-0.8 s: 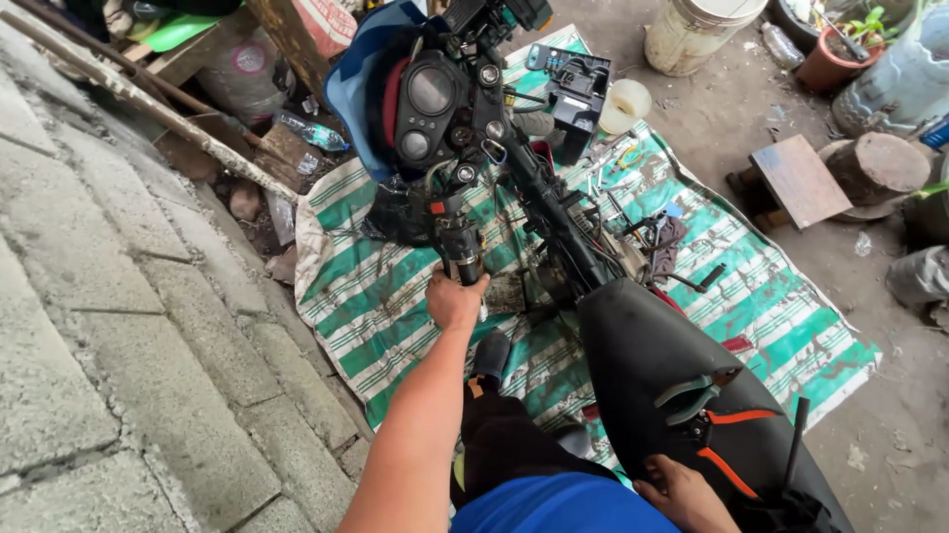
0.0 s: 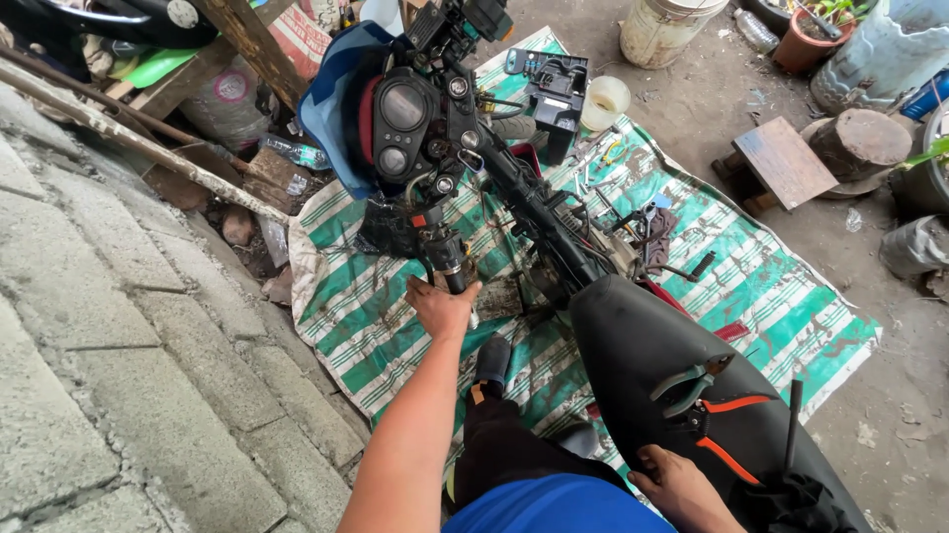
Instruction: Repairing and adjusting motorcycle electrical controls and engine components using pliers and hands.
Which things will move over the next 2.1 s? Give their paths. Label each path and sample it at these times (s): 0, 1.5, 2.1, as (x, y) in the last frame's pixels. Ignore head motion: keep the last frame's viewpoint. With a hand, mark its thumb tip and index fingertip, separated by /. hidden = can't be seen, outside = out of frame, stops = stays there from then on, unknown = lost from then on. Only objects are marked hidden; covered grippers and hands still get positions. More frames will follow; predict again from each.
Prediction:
left hand: (478, 281)/(410, 277) (474, 281)/(449, 291) (476, 282)/(438, 291)
right hand: (631, 476)/(638, 463) (601, 464)/(610, 448) (594, 461)/(605, 451)

